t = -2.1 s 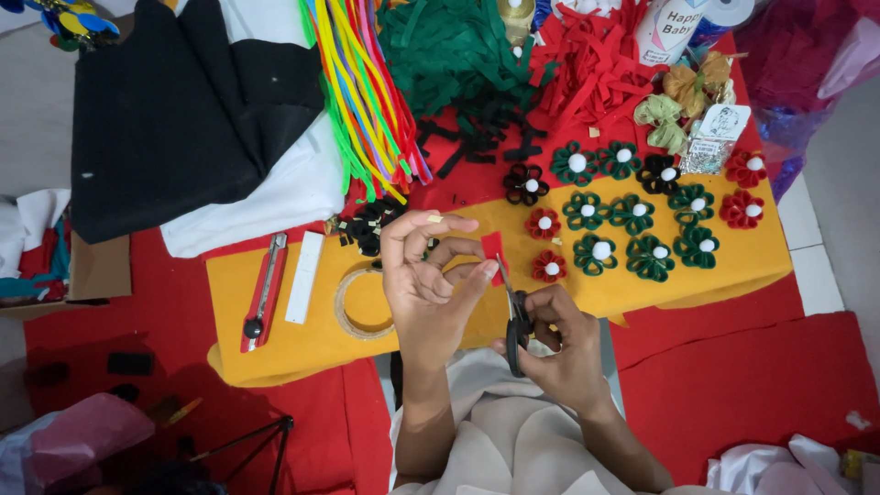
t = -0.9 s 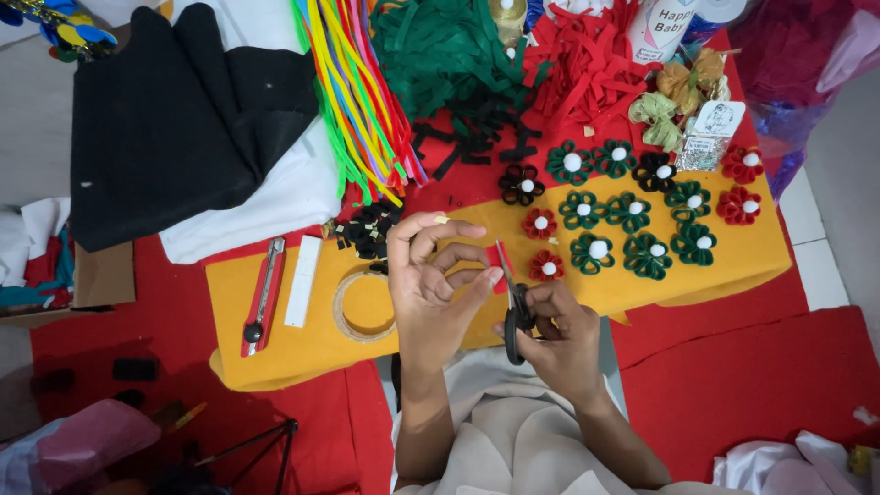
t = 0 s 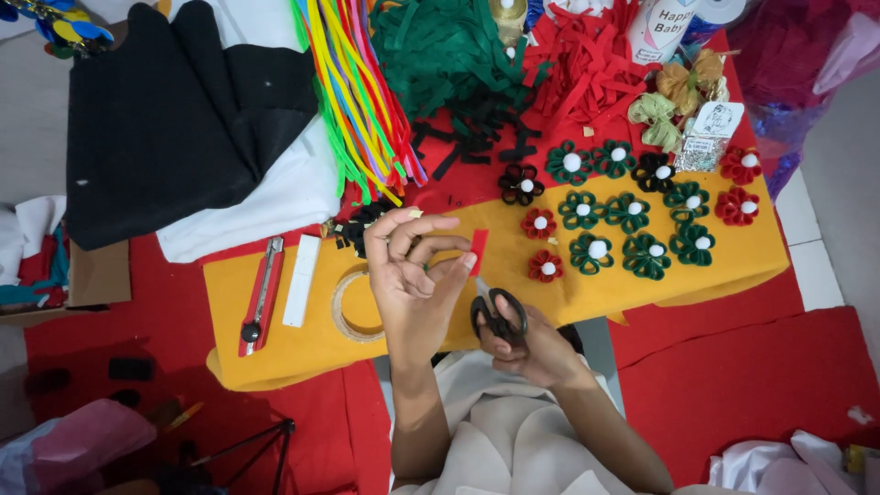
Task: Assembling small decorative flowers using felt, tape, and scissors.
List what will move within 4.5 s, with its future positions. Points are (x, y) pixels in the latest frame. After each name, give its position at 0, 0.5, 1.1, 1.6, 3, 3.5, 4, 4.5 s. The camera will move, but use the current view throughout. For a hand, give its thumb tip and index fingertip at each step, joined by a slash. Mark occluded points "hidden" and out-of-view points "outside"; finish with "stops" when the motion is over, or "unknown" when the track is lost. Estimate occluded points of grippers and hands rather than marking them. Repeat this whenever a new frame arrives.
black-handled scissors: (491, 305) (489, 311) (460, 269) stops
small red felt strip: (477, 252) (445, 242) (476, 259) (504, 226) (470, 264) (456, 256) (450, 299) (461, 306)
tiny tape scrap: (415, 213) (385, 214) (406, 223) hidden hidden (455, 256) (485, 315) (474, 317)
left hand: (469, 256)/(410, 211) (442, 251)/(379, 212) (465, 267)/(401, 220) (456, 258)/(387, 223) (479, 269)/(421, 231) (488, 284)/(455, 246) (455, 298)/(403, 254) (470, 313)/(421, 262)
right hand: (494, 294)/(482, 321) (493, 325)/(484, 310) (489, 291)/(487, 273) (527, 221)/(524, 220) (485, 251)/(487, 238) (468, 242)/(465, 243) (490, 296)/(484, 306) (477, 301)/(470, 309)

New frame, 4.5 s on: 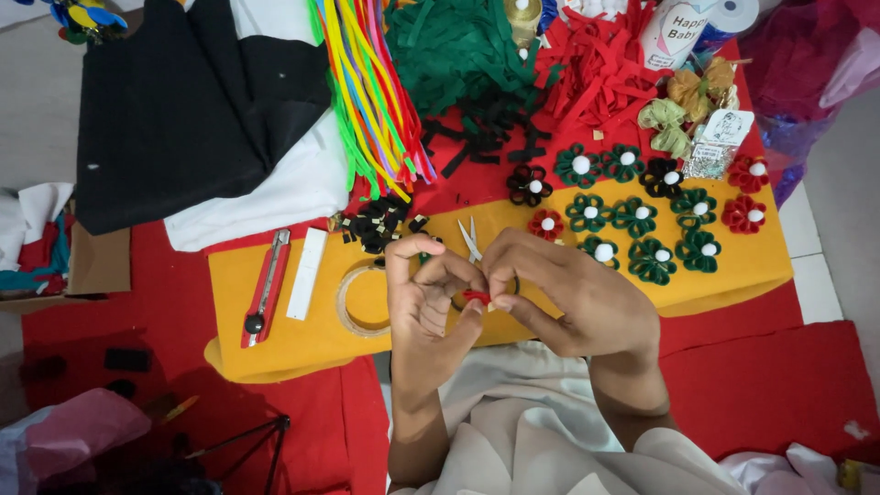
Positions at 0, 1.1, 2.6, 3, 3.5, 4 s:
small red felt strip: (476, 296) (484, 286) (489, 275) (501, 278) (503, 282) (491, 280)
tiny tape scrap: (491, 305) hidden (504, 266) (512, 269) (520, 280) hidden
left hand: (483, 304)/(437, 251) (489, 291)/(448, 241) (502, 271)/(458, 271) (513, 274)/(476, 272) (515, 280)/(484, 270) (503, 282)/(463, 267)
right hand: (494, 290)/(487, 298) (500, 286)/(496, 284) (505, 264)/(509, 261) (511, 264)/(516, 264) (518, 278)/(517, 267) (556, 271)/(541, 275)

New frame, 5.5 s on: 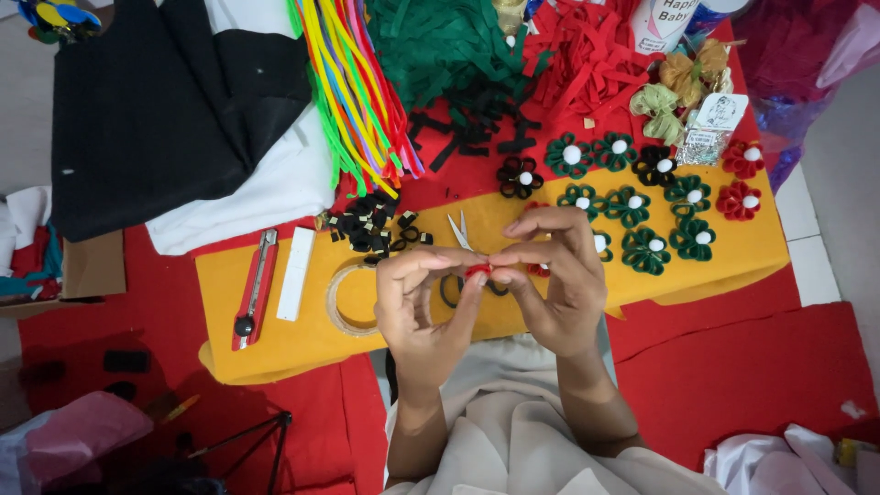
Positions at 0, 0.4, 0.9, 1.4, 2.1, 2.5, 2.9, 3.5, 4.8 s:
black-handled scissors: (467, 256) (467, 256) (467, 256) (467, 256) (464, 253) (477, 258) (551, 275) (561, 242) (561, 253)
small red felt strip: (478, 269) (488, 271) (518, 243) (487, 213) (441, 192) stops
roll of yellowish tape: (359, 298) (359, 298) (359, 298) (359, 298) (363, 294) (381, 306) (439, 274) (472, 275) (496, 294)
left hand: (486, 271)/(447, 261) (494, 270)/(450, 258) (486, 284)/(474, 250) (431, 281)/(403, 244) (398, 302)/(340, 264) (412, 323)/(364, 268) (455, 323)/(424, 230) (486, 317)/(472, 244) (492, 309)/(504, 193)
right hand: (496, 262)/(495, 255) (501, 262)/(501, 258) (532, 241)/(528, 237) (497, 207)/(496, 205) (466, 256)/(500, 265) (476, 285)/(507, 280) (525, 322)/(519, 255) (508, 270)/(518, 252) (554, 194)/(540, 202)

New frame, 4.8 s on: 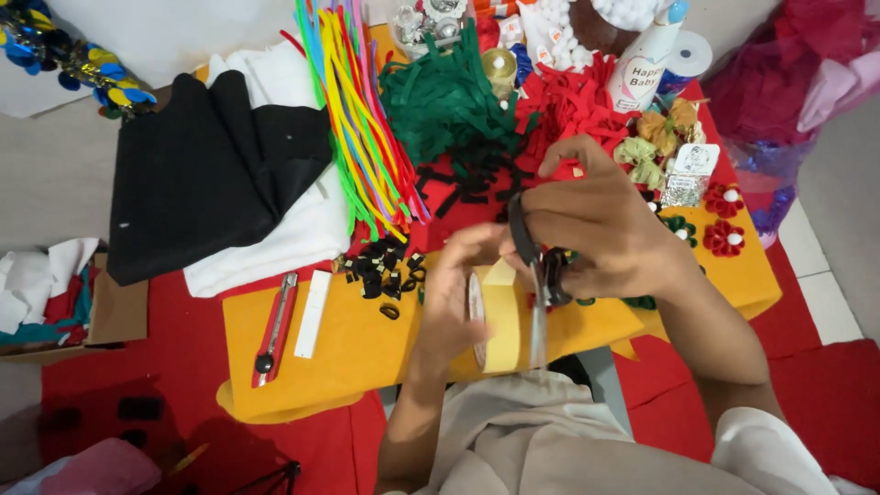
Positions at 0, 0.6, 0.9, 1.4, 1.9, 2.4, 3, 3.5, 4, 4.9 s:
black-handled scissors: (538, 275) (553, 201) (607, 299) (662, 157) (555, 259) (553, 259) (539, 253) (541, 253) (543, 257) (529, 306)
roll of yellowish tape: (495, 319) (522, 290) (498, 281) (484, 287) (490, 296) (484, 302) (474, 334) (464, 328) stops
pale yellow tape piece: hidden hidden hidden hidden hidden hidden (496, 235) (497, 236) (498, 242) (476, 223)
left hand: (491, 332)/(499, 232) (563, 328)/(535, 231) (495, 272)/(512, 251) (491, 257)/(484, 259) (495, 261)/(491, 259) (491, 265)/(492, 266) (497, 309)/(476, 288) (465, 302)/(450, 272) (474, 299)/(469, 279) (469, 233)/(459, 205)
right hand: (539, 231)/(528, 238) (522, 187)/(542, 192) (532, 239)/(541, 228) (584, 217)/(621, 152) (564, 295)/(598, 254) (565, 269)/(606, 249) (568, 258)/(584, 256) (572, 257)/(581, 257) (576, 264)/(578, 259) (500, 346)/(531, 302)

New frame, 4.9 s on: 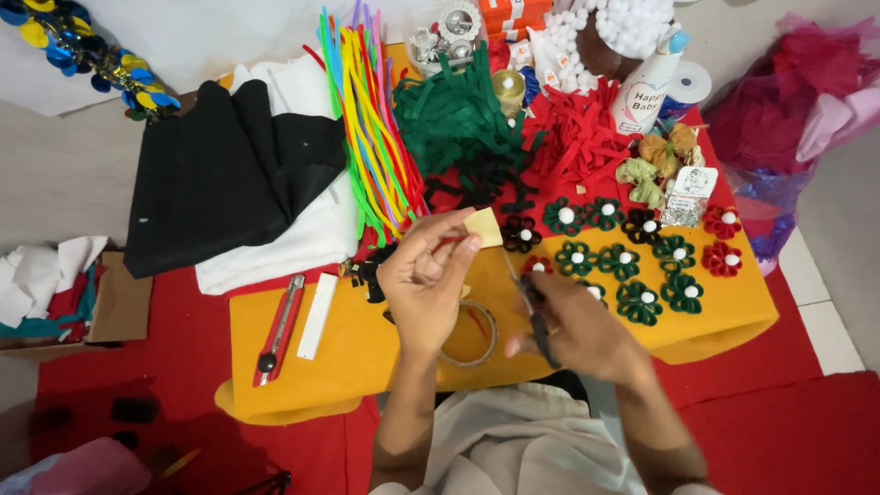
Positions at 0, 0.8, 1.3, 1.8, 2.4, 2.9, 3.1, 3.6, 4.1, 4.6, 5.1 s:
black-handled scissors: (531, 311) (509, 300) (506, 297) (506, 298) (507, 298) (501, 302) (501, 302) (570, 277) (557, 261) (561, 282) (568, 301)
pale yellow tape piece: (483, 228) (500, 238) (493, 242) (489, 248) (489, 254) (469, 254) (454, 250) (465, 254) (459, 242) (480, 228) (485, 277)
narrow pale yellow tape strip: hidden hidden hidden hidden (502, 250) (491, 257) (488, 247) (492, 253) (490, 235) (487, 202) (460, 216)
left hand: (475, 238)/(467, 210) (493, 250)/(482, 218) (491, 256)/(479, 228) (493, 266)/(482, 235) (495, 272)/(483, 242) (489, 253)/(471, 244) (482, 243)/(461, 243) (476, 244)/(454, 254) (464, 240)/(455, 229) (473, 259)/(471, 215) (486, 280)/(471, 231)
right hand: (501, 352)/(532, 310) (473, 311)/(497, 312) (486, 294)/(508, 322) (492, 295)/(515, 324) (487, 294)/(519, 326) (489, 301)/(512, 330) (492, 305)/(508, 327) (501, 271)/(508, 252) (500, 250)/(505, 245) (509, 266)/(509, 253) (566, 330)/(579, 308)

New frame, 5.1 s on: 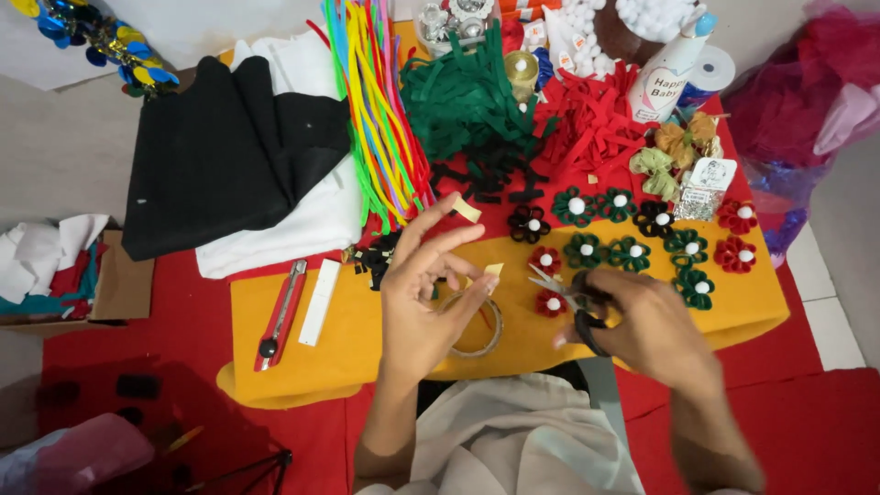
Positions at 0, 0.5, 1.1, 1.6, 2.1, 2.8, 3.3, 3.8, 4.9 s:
black-handled scissors: (575, 298) (567, 293) (565, 293) (562, 283) (563, 290) (572, 298) (569, 295) (569, 284) (572, 290)
pale yellow tape piece: (492, 275) (506, 282) (505, 285) (507, 316) (507, 309) (511, 296) (510, 296) (507, 294) (505, 287)
narrow pale yellow tape strip: (467, 210) (483, 219) (487, 224) (504, 236) (508, 236) (493, 221) (494, 223) (490, 221) (487, 220)
left hand: (493, 277)/(478, 226) (506, 288)/(490, 233) (508, 293)/(493, 238) (516, 307)/(509, 249) (514, 292)/(518, 259) (511, 294)/(503, 230) (512, 296)/(503, 233) (509, 290)/(498, 230) (503, 292)/(495, 228)
right hand: (572, 328)/(585, 306) (563, 342)/(582, 300) (569, 317)/(608, 304) (561, 297)/(613, 299) (551, 333)/(581, 317) (572, 359)/(605, 311) (568, 345)/(613, 312) (563, 311)/(625, 292) (573, 345)/(600, 302)

